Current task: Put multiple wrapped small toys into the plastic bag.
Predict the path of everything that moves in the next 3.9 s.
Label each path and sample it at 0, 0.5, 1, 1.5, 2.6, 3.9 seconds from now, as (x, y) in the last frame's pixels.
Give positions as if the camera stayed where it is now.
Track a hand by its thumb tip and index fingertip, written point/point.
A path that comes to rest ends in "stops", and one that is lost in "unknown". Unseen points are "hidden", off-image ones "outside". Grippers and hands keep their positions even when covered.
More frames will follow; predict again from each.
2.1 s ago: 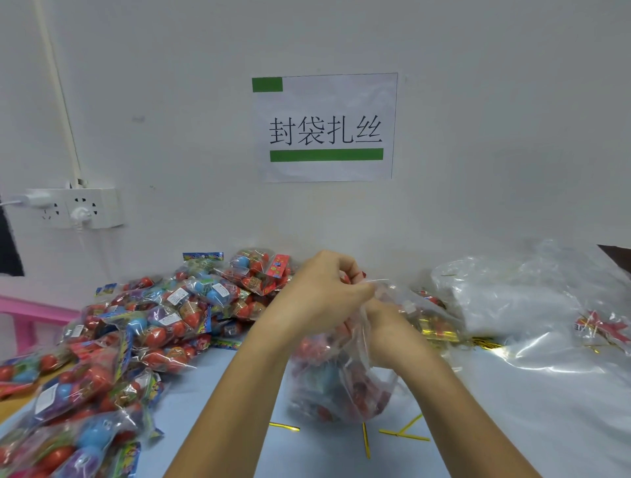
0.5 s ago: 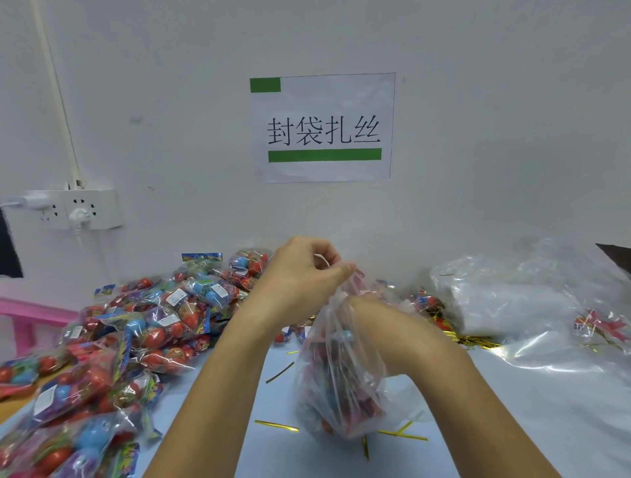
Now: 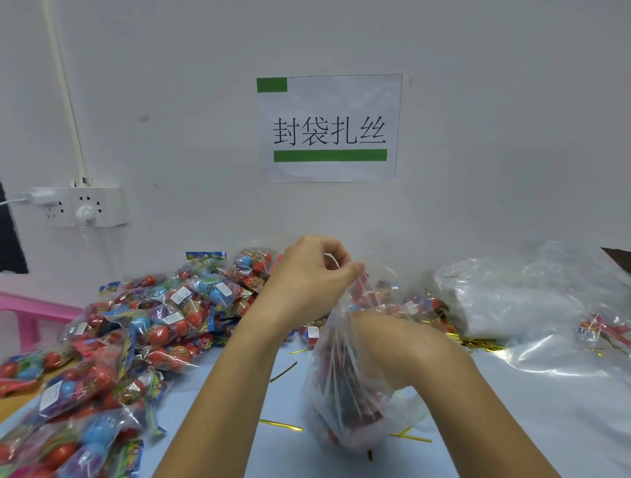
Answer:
clear plastic bag of wrapped toys: (355, 376) (358, 373) (353, 383) (332, 351) (355, 327) (366, 331)
left hand: (363, 259)/(350, 278) (367, 264)/(355, 283) (338, 265)/(333, 275) (275, 262)/(283, 262) (284, 263)/(293, 280) (286, 275)/(294, 287)

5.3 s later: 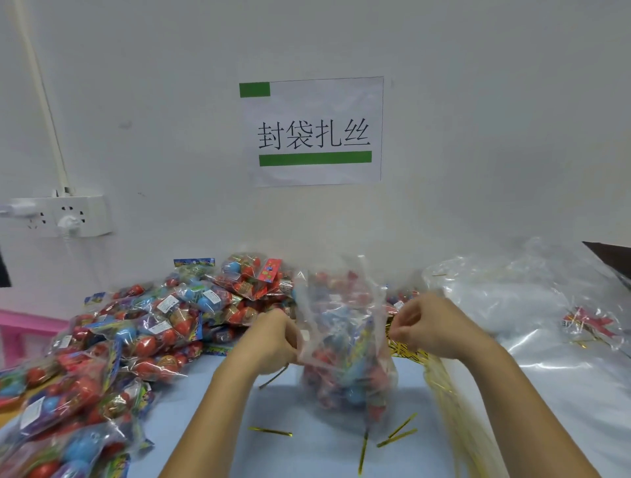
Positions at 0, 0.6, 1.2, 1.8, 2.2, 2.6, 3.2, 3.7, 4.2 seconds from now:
clear plastic bag of wrapped toys: (345, 343) (350, 357) (366, 361) (354, 360) (358, 360) (357, 360) (359, 361) (345, 361) (344, 360)
left hand: (297, 360)/(302, 359) (344, 280)/(370, 285) (356, 326)/(353, 322) (318, 329)/(344, 334) (331, 327)/(336, 320) (332, 327)/(354, 331) (353, 350)/(349, 358) (339, 333)/(333, 348) (343, 323)/(327, 332)
right hand: (390, 338)/(394, 344) (374, 287)/(359, 286) (376, 312)/(351, 311) (387, 307)/(355, 319) (375, 317)/(348, 329) (378, 316)/(357, 330) (380, 324)/(359, 333) (393, 317)/(369, 326) (386, 313)/(361, 321)

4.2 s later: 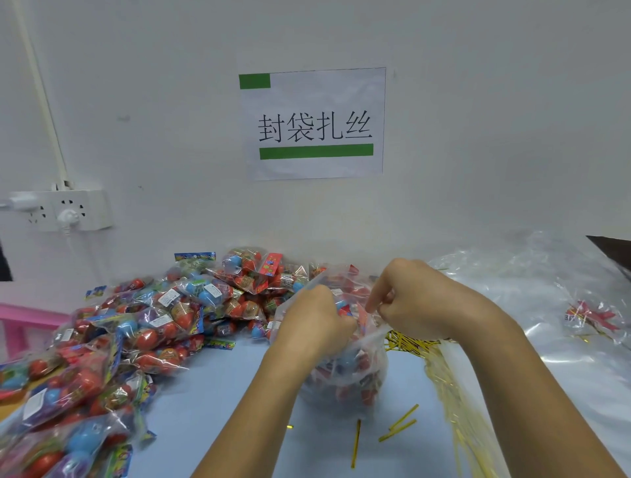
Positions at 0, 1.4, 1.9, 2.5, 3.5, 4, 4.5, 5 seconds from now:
clear plastic bag of wrapped toys: (345, 353) (348, 351) (348, 351) (347, 350) (333, 346) (344, 330) (352, 339) (352, 339)
left hand: (344, 316)/(328, 325) (311, 324)/(321, 330) (324, 315)/(315, 321) (322, 299)/(321, 310) (281, 297)/(278, 310) (287, 258)/(295, 272) (318, 262)/(293, 284) (326, 336)/(329, 311)
right hand: (387, 306)/(363, 314) (386, 305)/(363, 316) (385, 306)/(362, 318) (383, 303)/(365, 317) (391, 295)/(369, 306) (402, 252)/(384, 247) (391, 232)/(377, 230) (383, 367)/(381, 336)

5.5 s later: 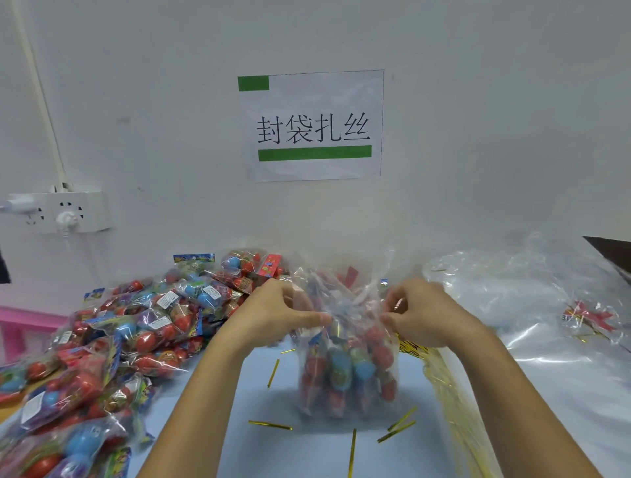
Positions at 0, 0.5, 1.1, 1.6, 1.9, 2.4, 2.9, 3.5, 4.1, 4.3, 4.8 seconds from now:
left hand: (336, 317)/(315, 318) (329, 275)/(334, 276) (344, 289)/(328, 260) (337, 263)/(338, 265) (306, 379)/(317, 306) (360, 397)/(350, 319) (356, 382)/(343, 321) (363, 382)/(365, 314) (367, 384)/(369, 321) (368, 381)/(379, 326) (364, 356)/(357, 312)
right hand: (379, 316)/(383, 326) (378, 296)/(374, 294) (382, 305)/(382, 260) (378, 256)/(384, 265) (380, 255)/(386, 263) (372, 259)/(377, 271) (394, 386)/(383, 314) (364, 397)/(348, 323) (357, 399)/(343, 334) (357, 399)/(343, 336) (347, 382)/(337, 334)

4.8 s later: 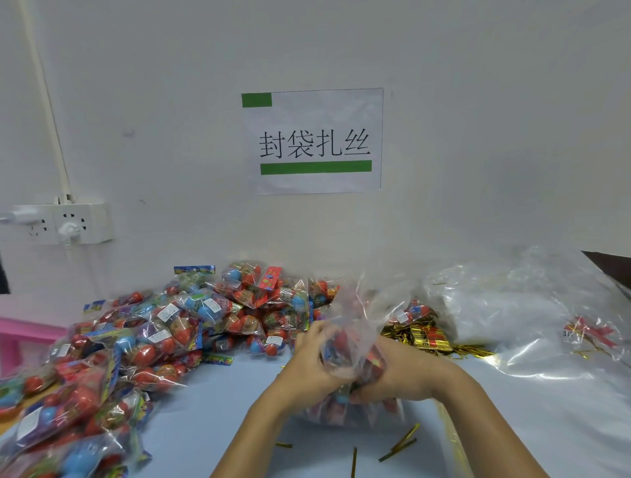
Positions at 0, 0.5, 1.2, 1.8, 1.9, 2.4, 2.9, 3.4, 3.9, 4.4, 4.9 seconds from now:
clear plastic bag of wrapped toys: (353, 368) (353, 368) (356, 369) (353, 368) (355, 370) (360, 373) (358, 380) (358, 376) (352, 382) (355, 392) (356, 370)
left hand: (365, 373)/(358, 327) (372, 372)/(365, 329) (367, 372)/(371, 349) (368, 365)/(368, 354) (370, 362)/(366, 345) (369, 359)/(367, 332) (375, 343)/(378, 316) (346, 343)/(374, 316) (351, 338)/(371, 314) (334, 341)/(378, 324) (359, 329)/(353, 305)
right hand: (347, 399)/(337, 349) (349, 394)/(335, 369) (339, 337)/(351, 368) (357, 331)/(347, 333) (358, 328)/(354, 341) (358, 329)/(355, 347) (344, 310)/(332, 338) (331, 328)/(327, 335) (325, 361)/(325, 351) (331, 348)/(325, 343) (349, 320)/(337, 333)

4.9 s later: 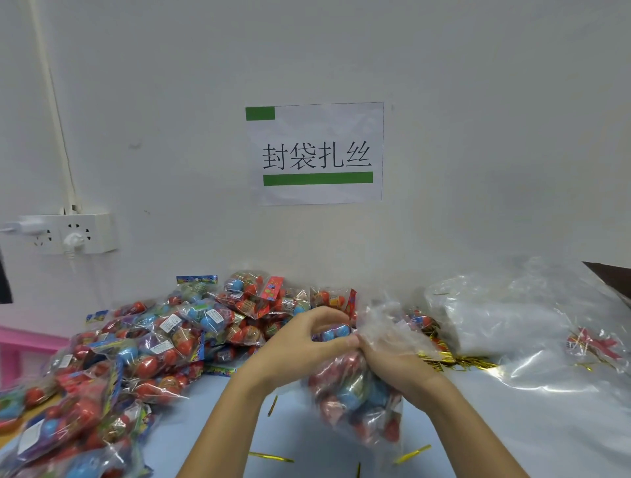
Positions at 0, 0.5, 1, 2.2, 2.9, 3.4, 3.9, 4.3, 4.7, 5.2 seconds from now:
clear plastic bag of wrapped toys: (359, 382) (360, 346) (349, 349) (369, 343) (348, 341) (347, 359) (336, 355) (371, 326) (365, 325) (344, 354)
left hand: (362, 341)/(356, 316) (362, 346)/(348, 312) (342, 311)/(360, 328) (348, 384)/(361, 316) (329, 298)/(352, 309) (330, 304)/(363, 323) (321, 308)/(363, 348) (356, 372)/(345, 317) (374, 335)/(360, 306) (324, 305)/(369, 345)
right hand: (351, 331)/(339, 344) (383, 306)/(362, 309) (366, 303)/(345, 301) (398, 326)/(375, 311) (361, 297)/(344, 302) (361, 307)/(352, 308) (354, 296)/(338, 318) (401, 302)/(380, 301) (393, 301)/(372, 304) (356, 289)/(324, 293)

